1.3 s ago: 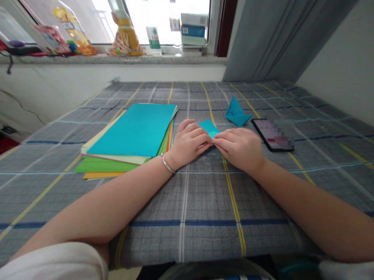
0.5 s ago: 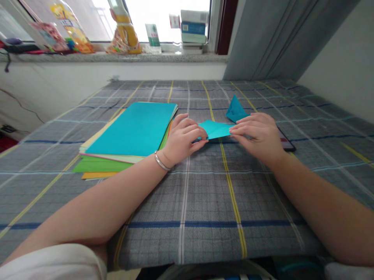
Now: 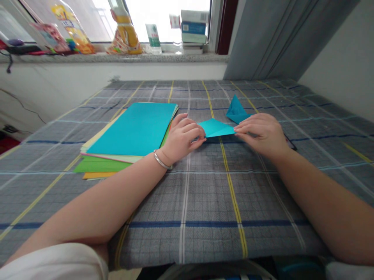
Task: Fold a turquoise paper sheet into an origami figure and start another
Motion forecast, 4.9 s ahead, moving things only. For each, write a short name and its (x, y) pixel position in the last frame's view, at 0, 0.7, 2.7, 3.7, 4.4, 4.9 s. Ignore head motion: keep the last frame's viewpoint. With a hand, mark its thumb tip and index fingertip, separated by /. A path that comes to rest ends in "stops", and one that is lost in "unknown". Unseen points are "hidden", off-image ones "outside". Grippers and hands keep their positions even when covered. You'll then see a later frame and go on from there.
turquoise paper sheet, partly folded: (213, 128) (208, 129) (217, 141) stops
left hand: (205, 138)/(201, 139) (206, 138)/(203, 140) (198, 136)/(189, 113) (209, 152)/(212, 138) (207, 161)/(216, 140) (216, 157)/(213, 139)
right hand: (236, 133)/(236, 135) (224, 143)/(223, 142) (231, 144)/(232, 142) (240, 152)/(230, 151) (225, 142)/(226, 142) (222, 140)/(223, 139)

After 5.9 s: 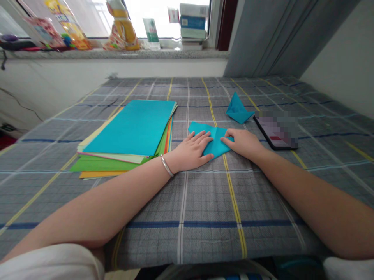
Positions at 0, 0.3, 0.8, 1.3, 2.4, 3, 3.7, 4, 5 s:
left hand: (213, 156)/(212, 140) (213, 159)/(214, 139) (213, 155)/(215, 140) (214, 153)/(215, 140) (216, 154)/(215, 139) (214, 156)/(215, 137) (213, 161)/(216, 137) (206, 159)/(213, 137) (218, 156)/(217, 139)
right hand: (222, 138)/(225, 140) (221, 138)/(224, 139) (221, 139)/(225, 140) (221, 139)/(225, 140) (220, 151)/(218, 153) (221, 155)/(214, 157) (221, 155)/(215, 157) (221, 155)/(215, 157) (218, 151)/(217, 151)

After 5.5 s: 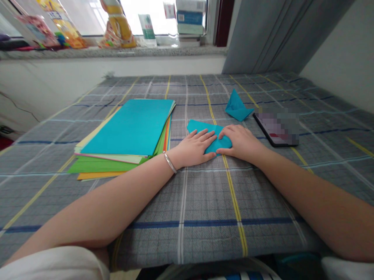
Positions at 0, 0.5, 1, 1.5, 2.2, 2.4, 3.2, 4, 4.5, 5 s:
turquoise paper sheet, partly folded: (215, 138) (217, 139) (218, 139) (217, 139) (214, 137) (214, 133) (211, 129) (214, 127) (215, 125) (211, 114)
left hand: (217, 156)/(217, 136) (216, 155)/(217, 137) (216, 157)/(217, 137) (210, 161)/(215, 136) (206, 163)/(217, 142) (211, 160)/(213, 149) (216, 143)/(211, 145) (206, 132)/(205, 135) (201, 125)/(198, 128) (198, 123)/(194, 126)
right hand: (218, 150)/(220, 139) (229, 146)/(229, 137) (243, 140)/(238, 140) (247, 142)/(241, 145) (222, 153)/(216, 155) (221, 148)/(217, 151) (220, 142)/(216, 143) (235, 133)/(232, 133) (243, 127)/(240, 126) (247, 122)/(243, 118)

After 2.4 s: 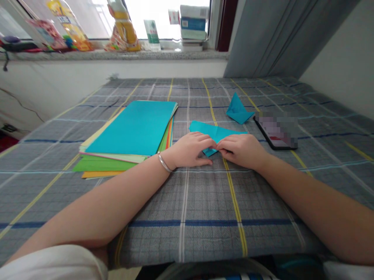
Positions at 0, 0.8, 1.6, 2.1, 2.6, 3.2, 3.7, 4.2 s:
turquoise paper sheet, partly folded: (216, 135) (212, 131) (216, 129) (216, 127) (213, 117) (215, 130) stops
left hand: (213, 161)/(214, 150) (217, 145)/(213, 147) (208, 134)/(206, 136) (203, 127)/(200, 130) (200, 125)/(197, 128) (214, 142)/(211, 143) (214, 142)/(208, 143) (217, 147)/(205, 144)
right hand: (222, 150)/(218, 153) (221, 143)/(217, 145) (236, 135)/(233, 135) (244, 130)/(241, 129) (248, 125)/(244, 121) (223, 139)/(221, 142) stops

